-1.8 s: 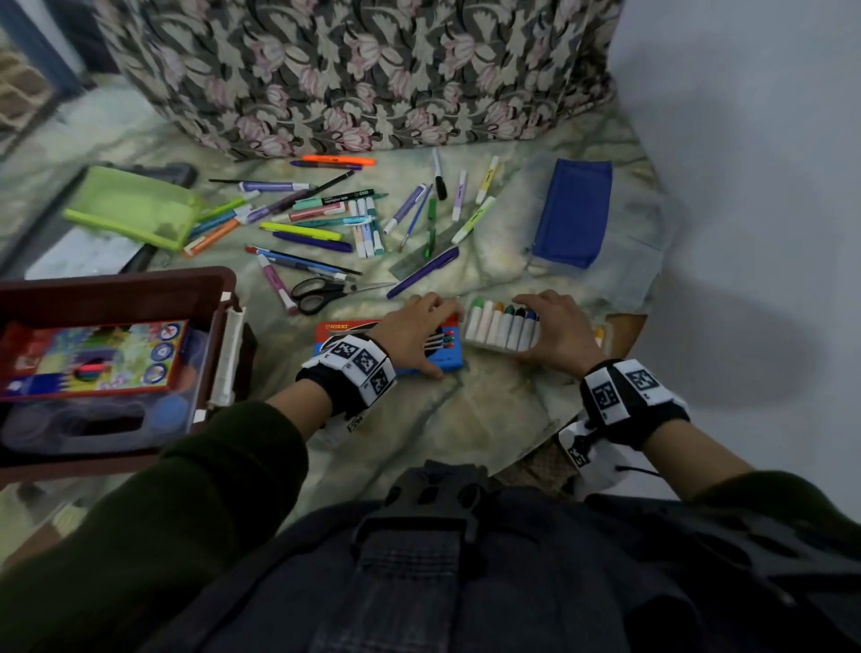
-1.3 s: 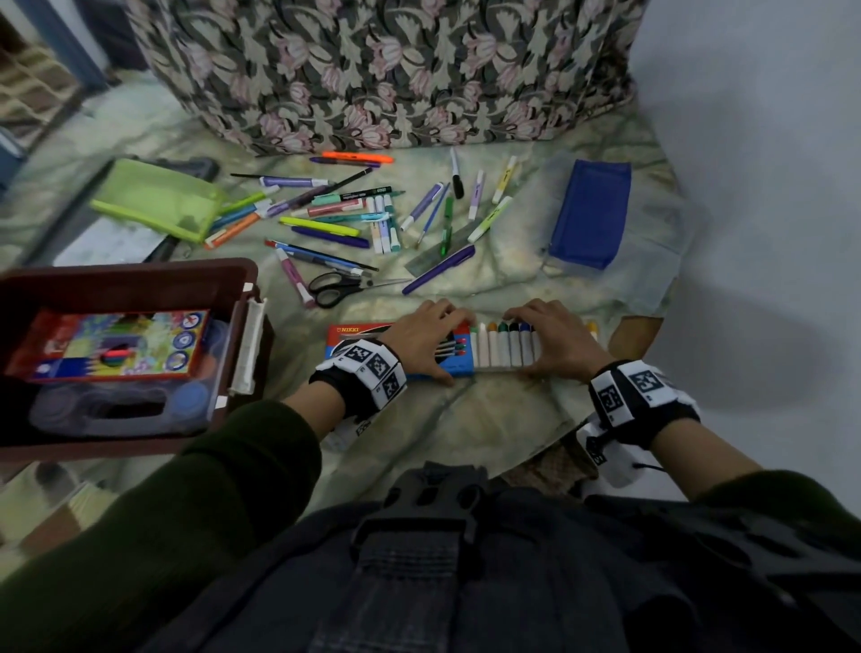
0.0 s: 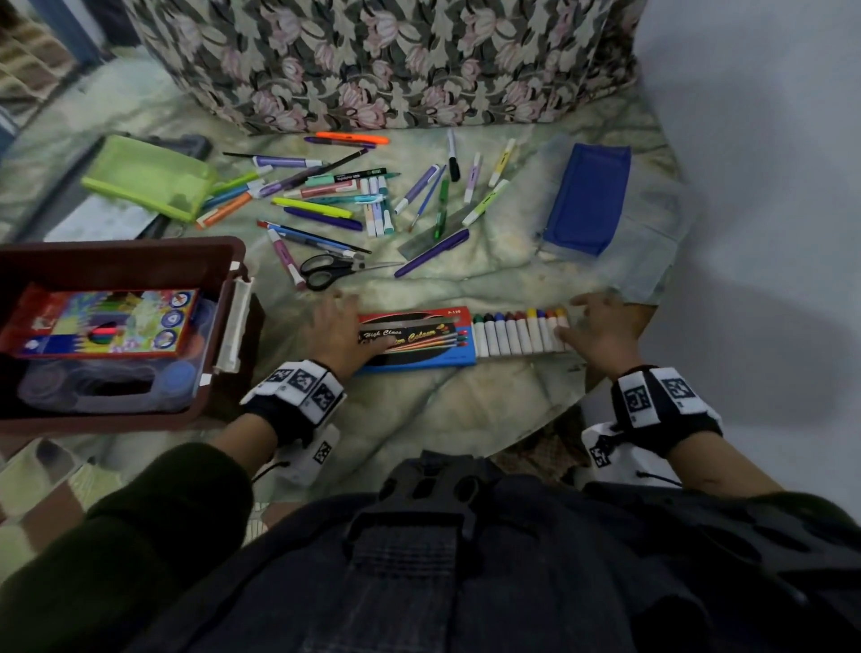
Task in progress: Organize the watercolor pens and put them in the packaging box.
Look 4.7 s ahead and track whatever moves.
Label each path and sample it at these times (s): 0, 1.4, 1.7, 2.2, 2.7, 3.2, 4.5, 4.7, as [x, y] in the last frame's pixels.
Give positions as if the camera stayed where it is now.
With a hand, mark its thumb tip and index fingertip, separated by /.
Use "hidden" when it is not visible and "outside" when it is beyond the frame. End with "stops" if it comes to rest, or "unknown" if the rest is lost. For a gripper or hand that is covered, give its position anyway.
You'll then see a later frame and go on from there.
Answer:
red and blue watercolor box: [402, 341] [418, 337] [425, 325] [425, 326] [425, 320] [399, 302] [482, 264] [439, 265]
left hand: [391, 338]/[354, 296] [386, 352]/[357, 327] [387, 342]/[359, 303] [377, 333]/[357, 308] [370, 316]/[355, 294] [319, 285]/[289, 248] [453, 298]/[426, 249] [364, 252]/[329, 197]
right hand: [556, 328]/[572, 305] [455, 324]/[488, 311] [448, 319]/[470, 298] [455, 317]/[465, 301] [468, 326]/[471, 294] [439, 310]/[429, 281] [526, 259]/[516, 230] [488, 266]/[474, 241]

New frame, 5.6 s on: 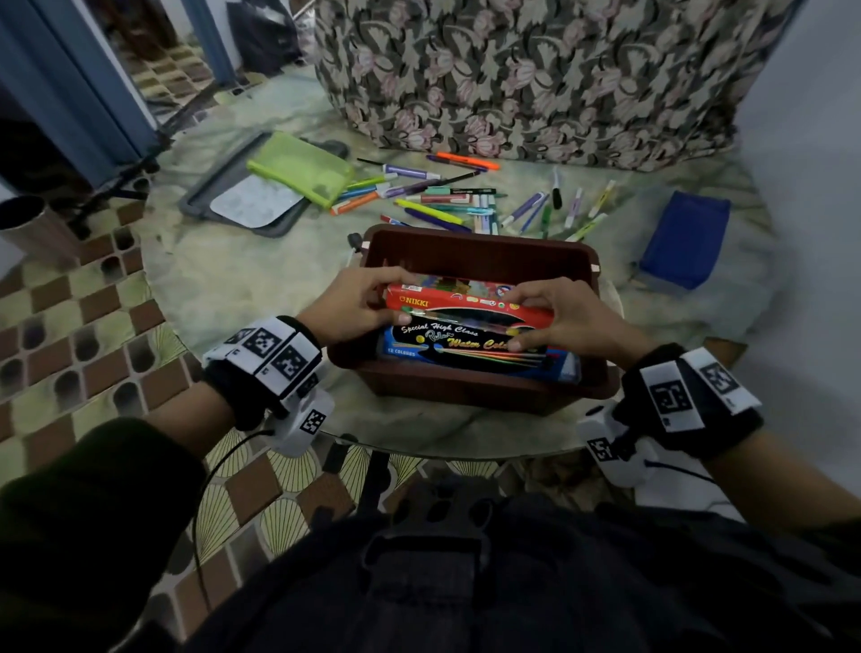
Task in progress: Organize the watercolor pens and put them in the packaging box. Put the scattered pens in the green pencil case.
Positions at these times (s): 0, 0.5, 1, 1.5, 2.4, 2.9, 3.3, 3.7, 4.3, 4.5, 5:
red and blue watercolor box: [468, 324] [451, 360] [440, 368] [249, 323] stops
brown plastic storage bin: [478, 316] [478, 316] [478, 316] [477, 317] [308, 286] [284, 275] [281, 280] [278, 270] stops
green mesh pencil case: [301, 168] [301, 168] [301, 168] [301, 168] [301, 168] [301, 168] [301, 168] [301, 168] [308, 173] [307, 152] [353, 128]
left hand: [409, 317]/[421, 285] [395, 353]/[413, 343] [393, 344]/[410, 339] [373, 305]/[353, 249] [197, 264]/[192, 230] [163, 255]/[164, 222] [176, 205]/[178, 189] [196, 149]/[204, 143] [270, 163]/[256, 144] [262, 146]/[264, 132] [297, 104]/[300, 87]
right hand: [505, 349]/[495, 304] [504, 375]/[479, 352] [486, 357]/[477, 353] [586, 315]/[600, 275] [396, 280]/[420, 234] [361, 267]/[382, 225] [363, 193]/[358, 172] [347, 133]/[341, 121] [340, 179]/[346, 160] [344, 160]/[350, 151] [405, 151]/[407, 132]

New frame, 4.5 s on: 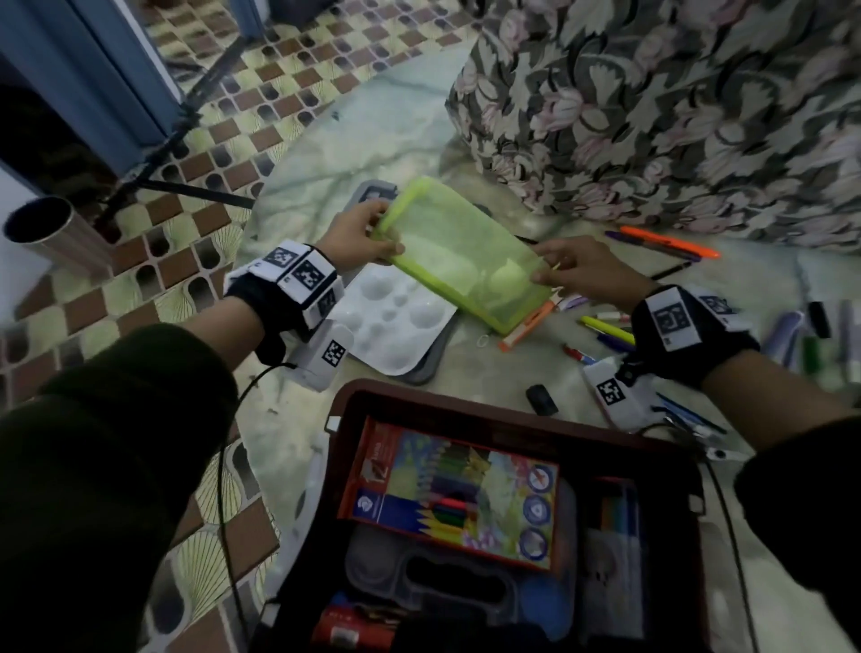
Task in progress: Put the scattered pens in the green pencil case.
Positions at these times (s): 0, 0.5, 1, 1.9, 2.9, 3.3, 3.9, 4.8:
green mesh pencil case: [465, 254] [627, 296] outside outside outside outside outside outside
black paintbrush: hidden hidden hidden hidden [649, 406] [756, 378] [779, 337] outside
thin blue paintbrush: [801, 354] [801, 354] [801, 354] [801, 354] [801, 354] [801, 354] outside outside
left hand: [402, 247]/[399, 218] [553, 275]/[560, 242] outside outside [680, 403]/[677, 392] [771, 395]/[763, 380] [778, 359]/[759, 336] outside
right hand: [529, 274]/[526, 251] [696, 324]/[689, 280] outside outside outside outside outside outside

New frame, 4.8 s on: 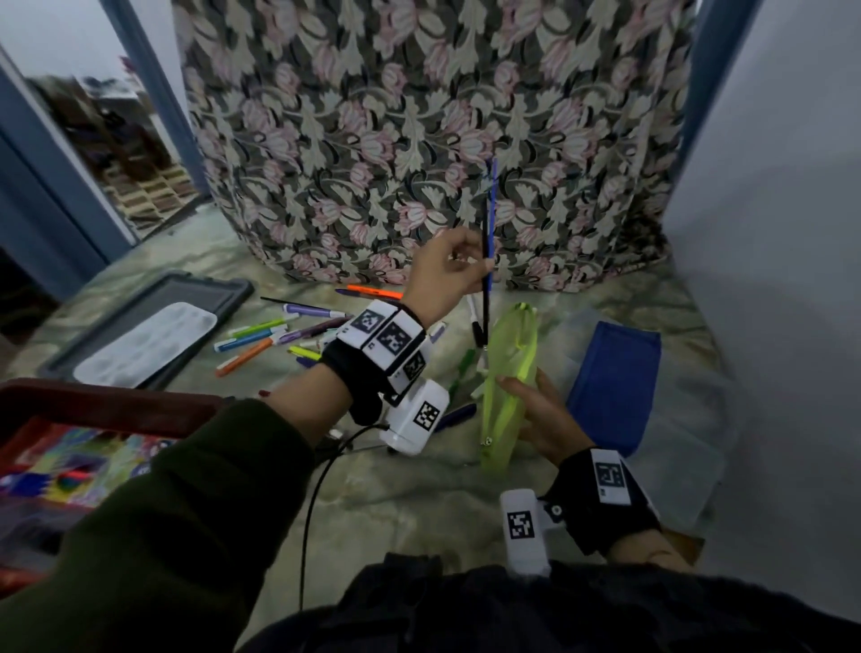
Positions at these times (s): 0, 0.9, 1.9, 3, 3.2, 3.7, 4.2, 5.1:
green mesh pencil case: [509, 386] [511, 398] [493, 431] [535, 425] [532, 429] [499, 418] [458, 410] [465, 409]
black paintbrush: [486, 276] [496, 394] [484, 431] hidden hidden hidden hidden hidden
thin blue paintbrush: [492, 215] [509, 334] hidden hidden hidden hidden hidden hidden
clear plastic ruler: hidden hidden hidden [449, 397] [450, 398] [450, 389] [435, 320] [467, 399]
left hand: [487, 261]/[486, 247] [507, 376]/[506, 338] [493, 402]/[481, 363] [435, 384]/[443, 377] [436, 402]/[431, 380] [421, 412]/[419, 392] [405, 352]/[416, 347] [454, 386]/[464, 375]
right hand: [494, 377]/[513, 363] [505, 390]/[502, 365] [515, 402]/[515, 377] [562, 390]/[546, 400] [554, 393]/[542, 406] [524, 398]/[507, 404] [473, 381]/[477, 350] [486, 391]/[473, 360]

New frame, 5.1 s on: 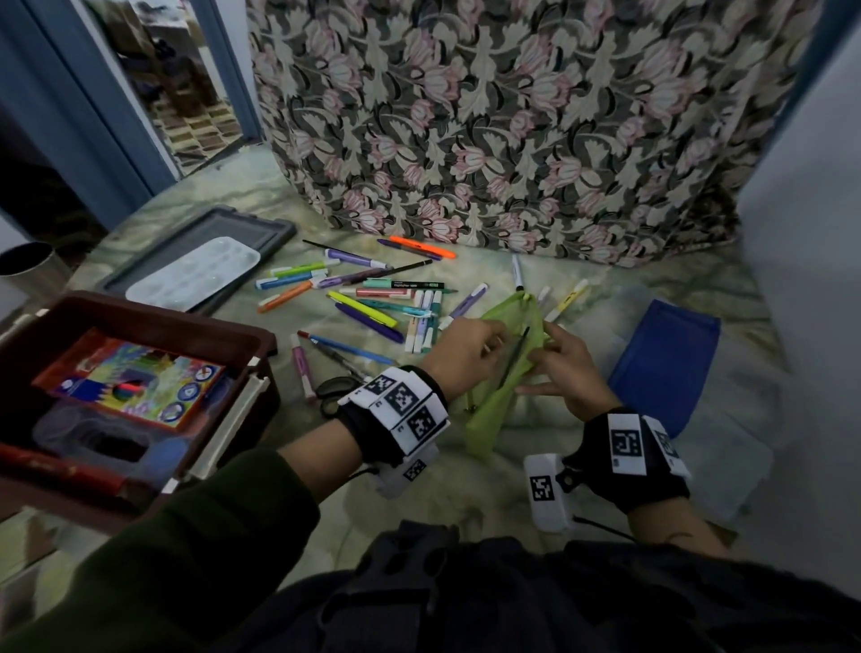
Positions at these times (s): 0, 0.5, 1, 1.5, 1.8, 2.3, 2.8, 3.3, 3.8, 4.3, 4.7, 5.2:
green mesh pencil case: [504, 370] [493, 362] [481, 348] [484, 346] [488, 347] [492, 344] [491, 351] [493, 350] [483, 343] [483, 352] [455, 361] [451, 373]
black paintbrush with pale tip: [330, 248] [330, 248] [330, 248] hidden hidden hidden hidden hidden [430, 247] [481, 305] [445, 328] [445, 328]
purple and white marker: [355, 259] [355, 259] [355, 259] [373, 255] [388, 265] [401, 267] [399, 265] [413, 271] stops
left hand: [498, 346]/[508, 336] [407, 300]/[415, 298] [345, 265]/[352, 240] [339, 264]/[340, 257] [355, 267]/[354, 260] [376, 276]/[371, 268] [370, 279]/[369, 271] [380, 292]/[382, 271] [432, 269]/[441, 251] [472, 337]/[470, 302] [436, 356]/[434, 311] [434, 383]/[437, 324]
right hand: [528, 355]/[518, 323] [515, 341]/[506, 306] [497, 330]/[484, 295] [501, 331]/[488, 295] [506, 331]/[495, 295] [510, 329]/[501, 293] [508, 332]/[500, 299] [511, 334]/[502, 298] [499, 321]/[499, 296] [499, 327]/[494, 305] [471, 334]/[471, 298] [448, 341]/[461, 321]

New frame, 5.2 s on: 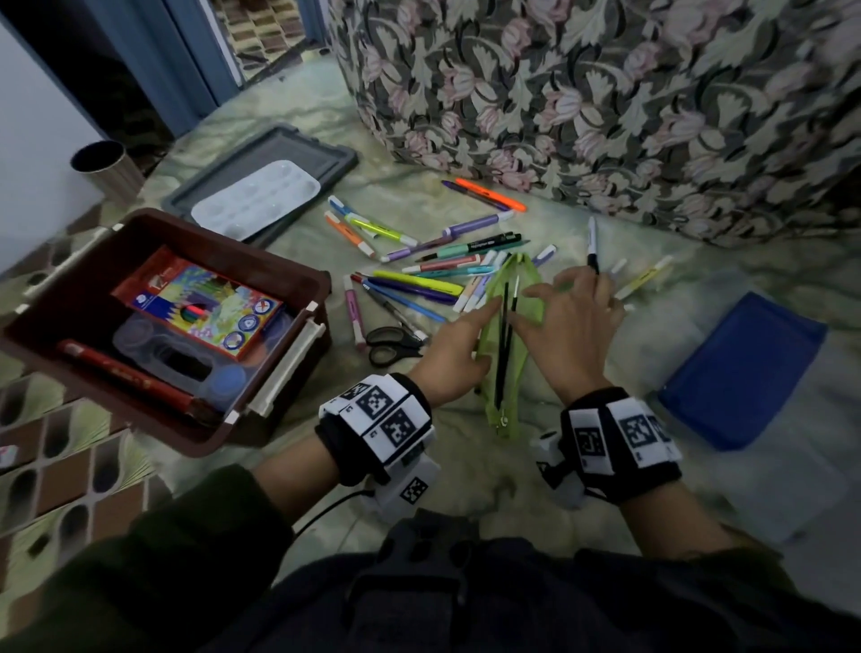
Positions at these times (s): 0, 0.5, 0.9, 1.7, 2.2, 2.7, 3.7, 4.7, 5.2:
green mesh pencil case: [507, 346] [487, 361] [394, 364] [338, 396] [346, 393] [355, 391] [429, 395] [417, 370] [419, 381]
black-handled scissors: [401, 347] [401, 347] [401, 347] [401, 347] [409, 347] [425, 341] [445, 350] [415, 374] [395, 391]
left hand: [488, 355]/[500, 292] [461, 372]/[481, 306] [367, 379]/[370, 314] [304, 405]/[326, 345] [332, 400]/[332, 347] [328, 399]/[344, 340] [424, 350]/[445, 319] [390, 355]/[389, 313] [401, 298]/[409, 272]
right hand: [508, 311]/[525, 291] [484, 327]/[495, 326] [407, 315]/[399, 311] [343, 291]/[330, 283] [386, 331]/[380, 312] [404, 356]/[406, 318] [459, 347]/[433, 325] [410, 353]/[406, 318] [422, 300]/[432, 302]

